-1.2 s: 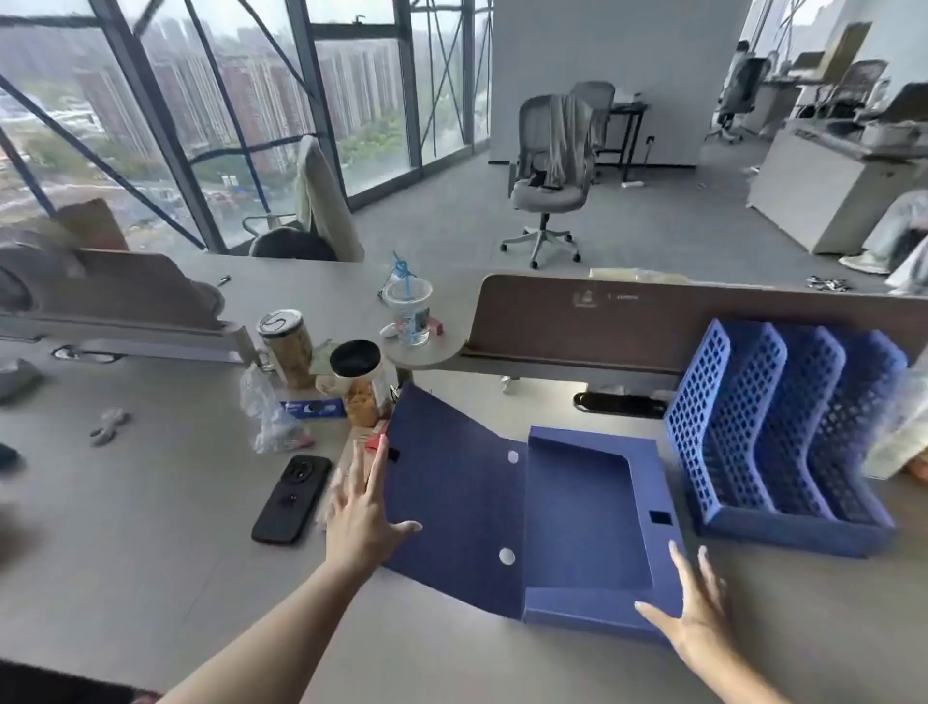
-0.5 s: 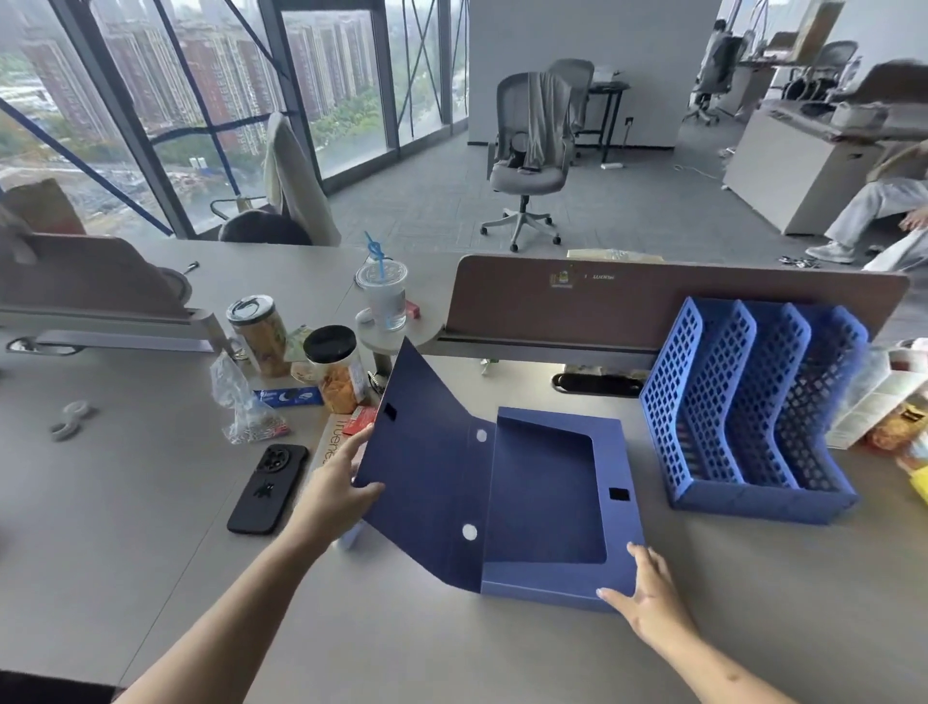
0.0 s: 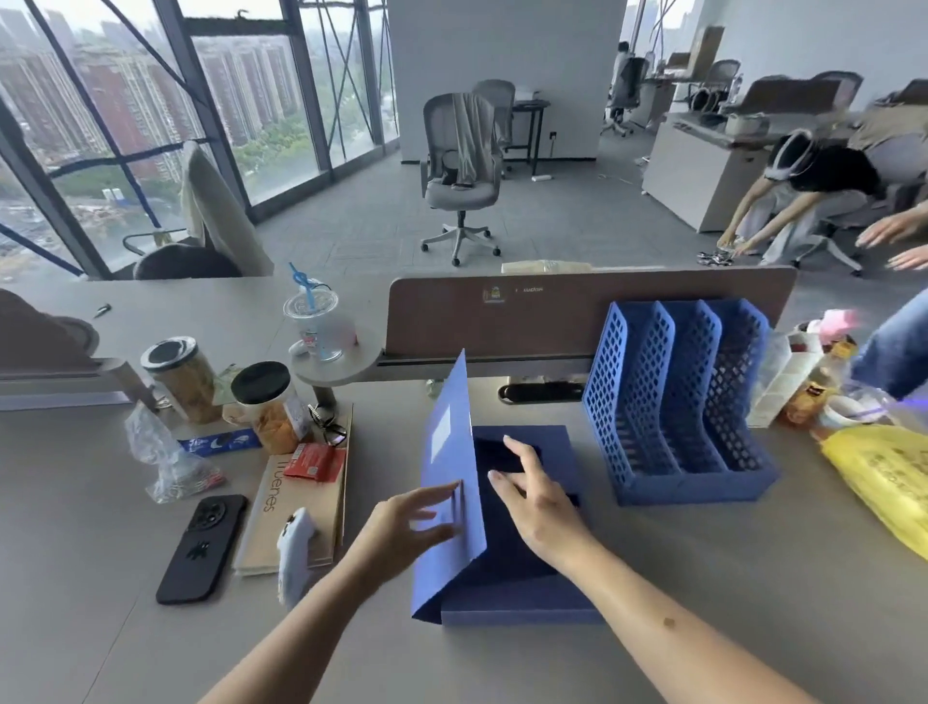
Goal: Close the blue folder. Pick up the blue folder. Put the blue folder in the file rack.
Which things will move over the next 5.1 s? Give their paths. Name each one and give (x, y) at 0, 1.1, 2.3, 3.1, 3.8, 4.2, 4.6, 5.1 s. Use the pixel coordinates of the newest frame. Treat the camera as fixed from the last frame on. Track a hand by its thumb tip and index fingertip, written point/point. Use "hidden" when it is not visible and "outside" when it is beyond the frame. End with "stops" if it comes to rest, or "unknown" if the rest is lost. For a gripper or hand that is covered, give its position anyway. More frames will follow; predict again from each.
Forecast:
blue box folder: (500, 525) (521, 519) (519, 524) (589, 432) (708, 409) (720, 366) (681, 355) (674, 351)
left hand: (459, 530)/(460, 482) (496, 559)/(451, 484) (498, 557)/(462, 484) (548, 490)/(514, 395) (738, 310)/(678, 302) (764, 272)/(695, 258) (725, 310)/(677, 260) (696, 358)/(669, 287)
right hand: (492, 471)/(503, 437) (593, 561)/(594, 532) (583, 536)/(597, 499) (657, 410)/(671, 405) (724, 406)/(791, 380) (735, 356)/(798, 339) (693, 373)/(739, 357) (668, 402)/(711, 387)

